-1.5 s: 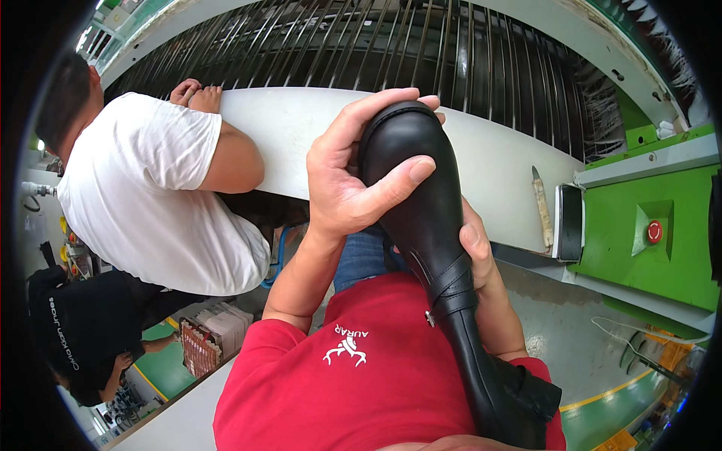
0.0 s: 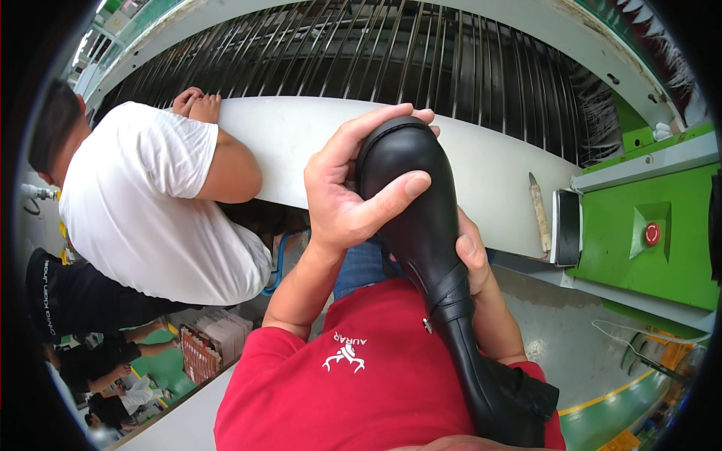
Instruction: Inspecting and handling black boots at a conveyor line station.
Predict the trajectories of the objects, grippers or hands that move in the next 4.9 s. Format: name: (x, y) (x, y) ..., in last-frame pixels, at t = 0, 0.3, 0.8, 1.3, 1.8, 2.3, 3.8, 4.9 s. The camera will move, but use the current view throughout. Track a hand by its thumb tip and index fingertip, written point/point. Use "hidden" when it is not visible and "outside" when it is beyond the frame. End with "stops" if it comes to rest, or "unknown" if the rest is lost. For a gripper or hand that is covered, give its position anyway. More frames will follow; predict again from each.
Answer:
tall black quilted boot: (448, 288) (450, 290) (449, 299) (448, 310) (449, 281) (459, 294) (515, 288) (521, 278)
left hand: (427, 177)/(406, 104) (429, 183)/(409, 106) (421, 196)/(402, 115) (420, 214)/(409, 125) (434, 197)/(419, 124) (454, 191)/(443, 121) (454, 173)/(460, 157) (452, 211)/(468, 197)
right hand: (464, 240)/(412, 197) (468, 243)/(416, 199) (463, 251)/(413, 202) (464, 264)/(416, 204) (472, 228)/(438, 212) (491, 243)/(434, 199) (509, 214)/(450, 224) (495, 224)/(461, 225)

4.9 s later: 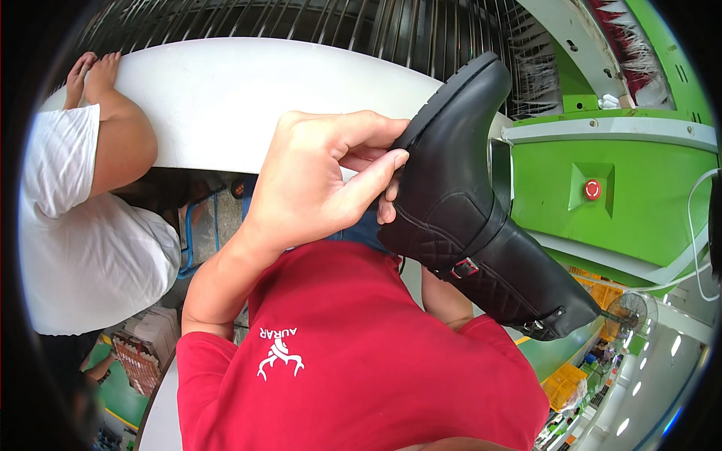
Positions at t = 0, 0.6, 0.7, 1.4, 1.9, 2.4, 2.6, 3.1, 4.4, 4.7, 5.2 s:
tall black quilted boot: (479, 231) (478, 233) (473, 237) (469, 228) (422, 236) (441, 165) (427, 169) (430, 180) (437, 172) (444, 167) (440, 157)
left hand: (398, 155)/(416, 140) (392, 137)/(392, 128) (398, 151)/(402, 133) (380, 144)/(383, 110) (357, 167)/(312, 84) (330, 182)/(294, 120) (320, 188)/(304, 142) (325, 184)/(310, 134) (333, 164)/(316, 104) (330, 154)/(309, 97) (325, 143)/(313, 96)
right hand: (442, 171)/(399, 172) (441, 173)/(394, 177) (432, 169)/(394, 176) (458, 140)/(389, 150) (444, 145)/(415, 131) (443, 133)/(470, 91) (446, 150)/(459, 101) (449, 138)/(452, 94) (429, 139)/(432, 90) (427, 131)/(430, 80) (428, 121)/(429, 81)

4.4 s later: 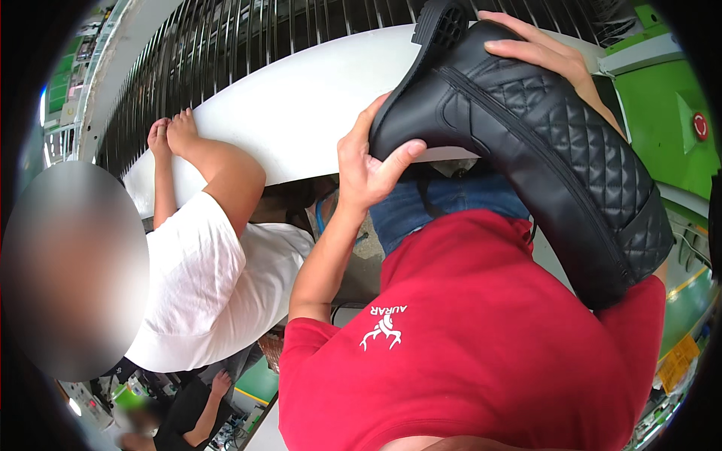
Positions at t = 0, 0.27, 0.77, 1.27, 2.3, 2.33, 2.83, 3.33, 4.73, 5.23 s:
tall black quilted boot: (530, 130) (537, 122) (530, 111) (532, 42) (333, 46) (336, 45) (348, 51) (375, 78) (376, 64) (410, 86)
left hand: (425, 145)/(389, 92) (418, 138)/(379, 87) (411, 127)/(383, 86) (410, 94)/(417, 77) (369, 19)/outside (372, 21)/outside (408, 41)/(343, 3) (408, 44)/(351, 4) (422, 39)/(362, 3) (458, 117)/(410, 31)
right hand: (510, 95)/(488, 43) (507, 87)/(485, 31) (507, 73)/(488, 30) (535, 55)/(513, 6) (528, 4)/outside (518, 5)/outside outside outside outside (561, 42)/(498, 8)

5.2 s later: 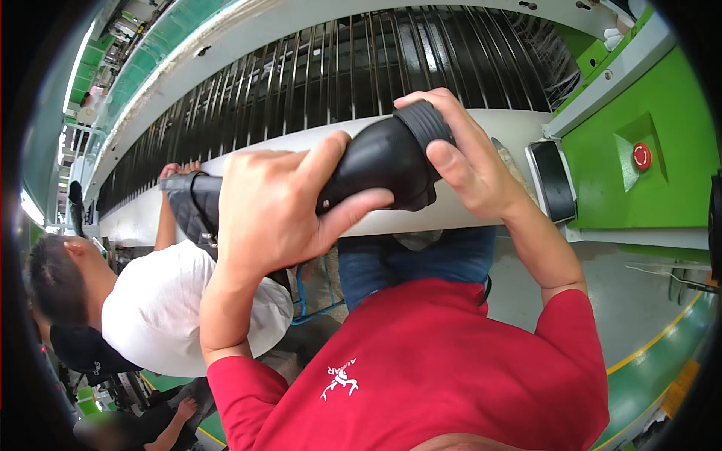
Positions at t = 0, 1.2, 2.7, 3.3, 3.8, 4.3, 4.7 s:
tall black quilted boot: (338, 180) (357, 237) (325, 216) (336, 211) (340, 208) (335, 207) (337, 203)
left hand: (375, 200)/(343, 141) (386, 272)/(340, 206) (367, 277)/(335, 236) (380, 257)/(352, 226) (397, 232)/(373, 180) (398, 220)/(381, 166) (410, 224)/(387, 169)
right hand: (438, 136)/(413, 111) (416, 231)/(409, 185) (380, 263)/(361, 249) (402, 234)/(382, 216) (407, 223)/(405, 223) (402, 217)/(388, 187) (424, 208)/(405, 191)

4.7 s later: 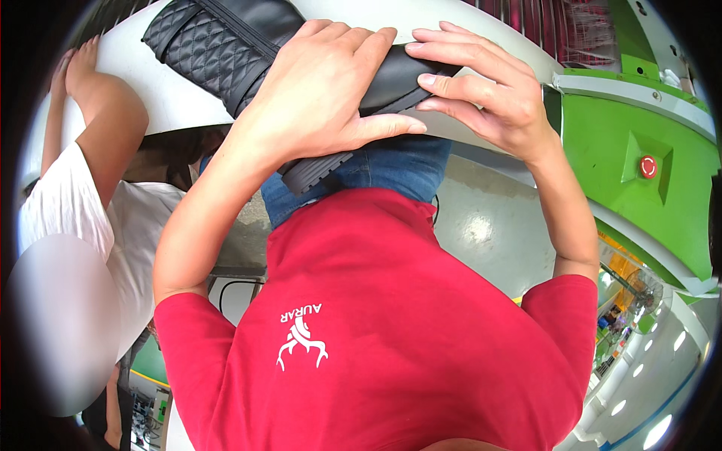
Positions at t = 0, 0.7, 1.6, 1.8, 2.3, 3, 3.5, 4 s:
tall black quilted boot: (293, 68) (310, 45) (306, 144) (324, 197) (341, 180) outside hidden hidden
left hand: (401, 120)/(388, 37) (389, 117)/(392, 47) (300, 175)/(217, 131) (295, 183)/(226, 146) (259, 179)/(249, 162) (288, 72)/(269, 35) (377, 160)/outside unknown
right hand: (431, 105)/(423, 74) (432, 100)/(420, 52) (485, 56)/outside (458, 132)/(458, 22) (413, 152)/(413, 68) outside outside unknown

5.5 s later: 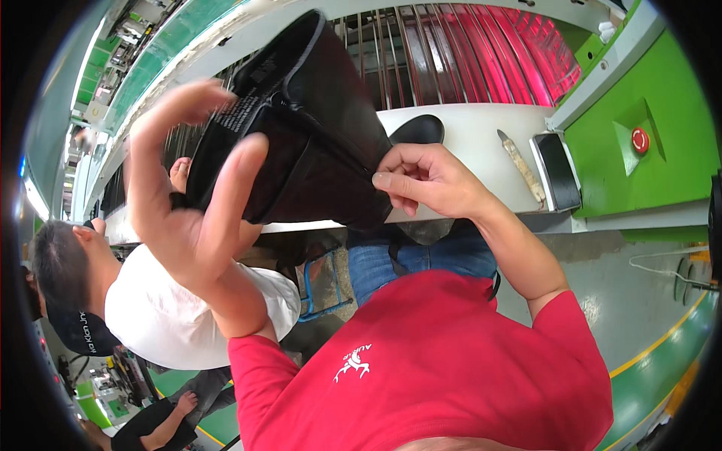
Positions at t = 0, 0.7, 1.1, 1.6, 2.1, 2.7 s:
tall black quilted boot: (316, 141) (313, 127) (164, 87) (158, 3) (143, 3) (143, 3)
left hand: (260, 151)/(189, 105) (351, 185)/(332, 172) (142, 116)/(146, 95) (177, 1)/(149, 15) (177, 24)/(162, 27) (439, 102)/(436, 94)
right hand: (382, 178)/(384, 184) (449, 143)/(446, 154) (454, 141)/(453, 157) (441, 150)/(444, 161) (382, 122)/(391, 127) (379, 128)/(384, 117)

